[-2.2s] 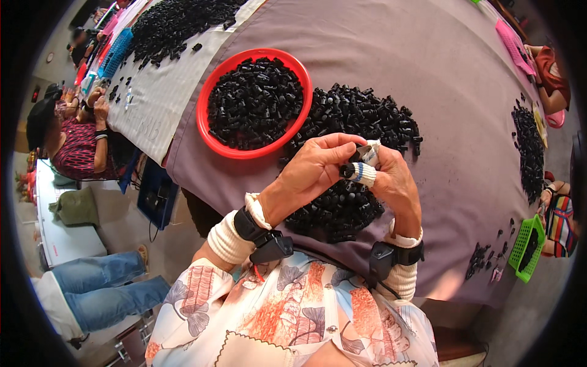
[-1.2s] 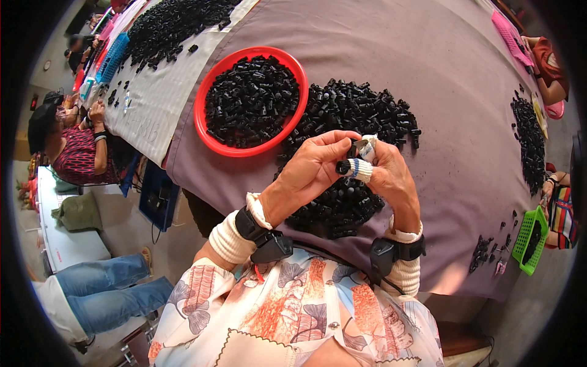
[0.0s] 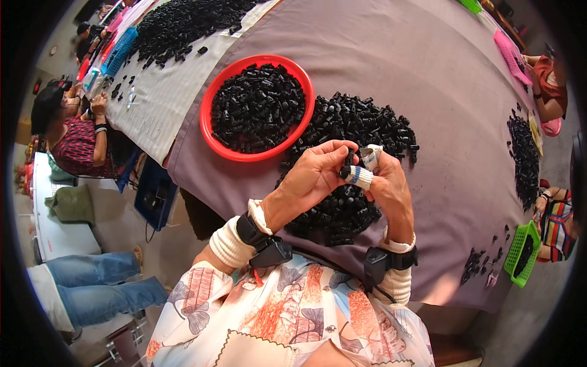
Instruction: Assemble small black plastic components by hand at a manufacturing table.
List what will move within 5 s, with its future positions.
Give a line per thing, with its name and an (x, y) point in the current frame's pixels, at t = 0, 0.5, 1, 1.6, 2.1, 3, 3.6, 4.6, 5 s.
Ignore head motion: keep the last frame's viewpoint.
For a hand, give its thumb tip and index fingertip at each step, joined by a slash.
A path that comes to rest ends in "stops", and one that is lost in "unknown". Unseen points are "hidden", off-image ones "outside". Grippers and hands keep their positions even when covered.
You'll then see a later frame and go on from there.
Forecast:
small metal trimming knife: (365, 153) (370, 158) (379, 159) (387, 155) (385, 158) (374, 153) (362, 155) stops
small black plastic component: (349, 156) (360, 161) (329, 131) hidden hidden hidden hidden hidden hidden
left hand: (341, 147)/(353, 145) (354, 154)/(359, 152) (322, 131)/(331, 123) (258, 98)/(259, 88) (341, 184)/(341, 174) (341, 142)/(354, 143) (344, 144)/(356, 145) stops
right hand: (352, 173)/(358, 167) (347, 173)/(361, 170) (358, 168)/(367, 167) (373, 164)/(380, 165) (370, 168)/(376, 169) (356, 168)/(364, 164) (348, 174)/(353, 168) (346, 173)/(355, 172) (345, 175)/(357, 172)

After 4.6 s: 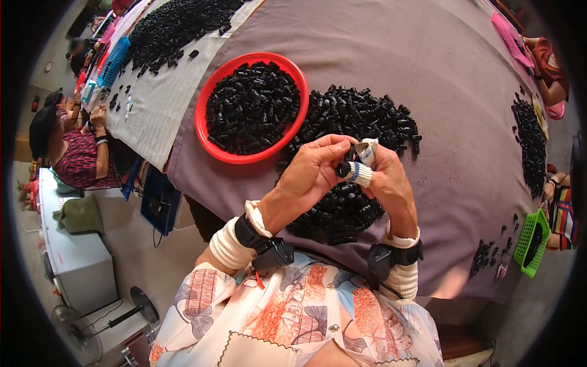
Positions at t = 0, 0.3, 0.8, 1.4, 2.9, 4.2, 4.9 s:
small metal trimming knife: (361, 148) (359, 150) (356, 152) (359, 151) (366, 152) (365, 152) (397, 152)
small black plastic component: (351, 152) (351, 155) (350, 155) (351, 157) (353, 154) (338, 144) hidden
left hand: (341, 141)/(352, 140) (341, 143)/(353, 142) (342, 143)/(352, 143) (343, 146)/(354, 143) (345, 142)/(357, 140) (326, 134)/(339, 133) (328, 154)/(329, 150)
right hand: (343, 169)/(353, 167) (342, 171)/(356, 168) (341, 172)/(352, 169) (342, 174)/(355, 169) (348, 173)/(357, 169) (349, 168)/(359, 169) (386, 162)/(388, 163)

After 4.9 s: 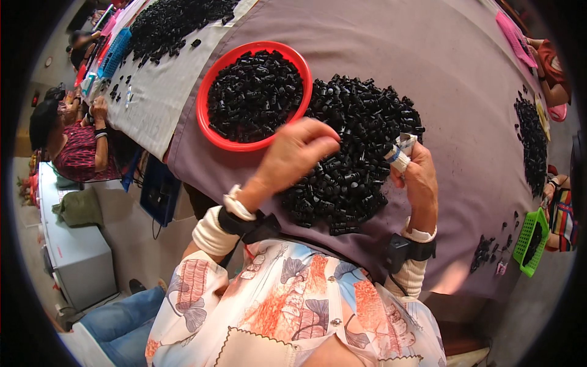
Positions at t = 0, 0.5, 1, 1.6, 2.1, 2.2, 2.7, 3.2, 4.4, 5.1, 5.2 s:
small metal trimming knife: (402, 143) (396, 147) (383, 136) (372, 139) (365, 140) (364, 140) (363, 144) (367, 142) (362, 144) (373, 139) (375, 138)
small black plastic component: hidden hidden (359, 149) (350, 137) (355, 145) (355, 145) (357, 147) (357, 146) (358, 146) (353, 143) (360, 143)
left hand: (332, 143)/(334, 139) (354, 167)/(353, 161) (352, 147)/(357, 143) (339, 127)/(354, 124) (347, 130)/(361, 128) (347, 131)/(361, 129) (349, 134)/(361, 133) (349, 133)/(361, 132) (351, 136)/(360, 133) (344, 135)/(358, 130) (348, 138)/(358, 131)
right hand: (391, 153)/(393, 154) (382, 156)/(388, 160) (366, 148)/(366, 142) (353, 160)/(358, 151) (348, 161)/(356, 155) (347, 162)/(356, 156) (347, 164)/(359, 160) (347, 163)/(359, 159) (345, 161)/(357, 165) (354, 158)/(362, 155) (354, 158)/(363, 153)

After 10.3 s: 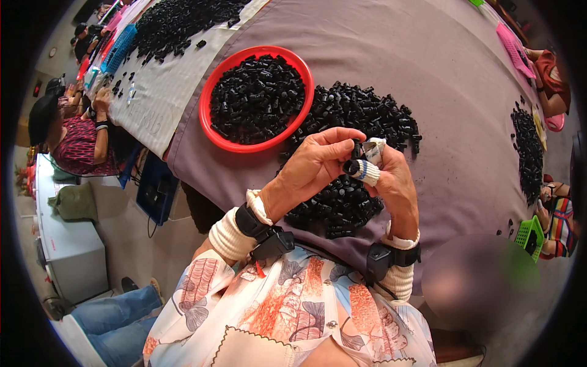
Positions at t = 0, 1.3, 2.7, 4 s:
small metal trimming knife: (369, 147) (377, 152) (392, 151) (360, 147)
small black plastic component: (357, 150) (320, 122) hidden hidden
left hand: (347, 139)/(361, 133) (308, 114)/(317, 109) (357, 160)/(352, 156) (339, 140)/(352, 138)
right hand: (349, 166)/(357, 159) (361, 161)/(370, 166) (380, 160)/(385, 160) (346, 167)/(351, 160)

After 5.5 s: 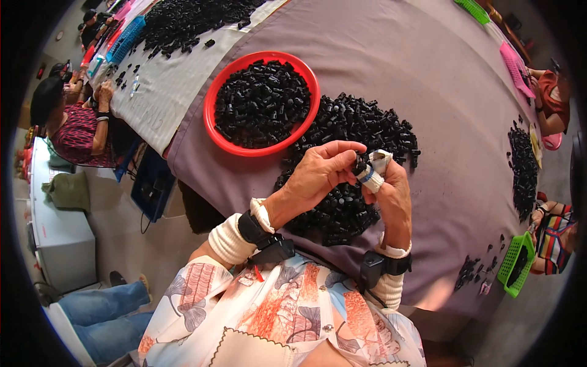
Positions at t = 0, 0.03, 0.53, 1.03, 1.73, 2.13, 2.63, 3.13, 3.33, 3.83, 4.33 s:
small metal trimming knife: (374, 159) (375, 158) (368, 161) (362, 163) (479, 197) (496, 224) (471, 196) (419, 171) (403, 173) (363, 159) (358, 159)
small black plastic component: (359, 160) (359, 159) (357, 162) (355, 167) (357, 168) (379, 181) (372, 173) (368, 174) (366, 164) (348, 153) (350, 162)
left hand: (349, 154)/(360, 149) (349, 154)/(361, 150) (346, 151)/(358, 147) (352, 153)/(361, 153) (354, 157)/(363, 156) (372, 164)/(381, 166) (369, 162)/(377, 163) (365, 165)/(373, 164) (359, 154)/(368, 152) (339, 147)/(352, 141) (344, 152)/(357, 147)
right hand: (361, 168)/(362, 168) (361, 168)/(361, 169) (348, 178)/(355, 173) (350, 181)/(356, 181) (486, 199)/(480, 186) (482, 225)/(486, 226) (473, 200)/(469, 183) (414, 167)/(407, 170) (398, 166)/(394, 171) (345, 175)/(352, 170) (339, 177)/(348, 169)

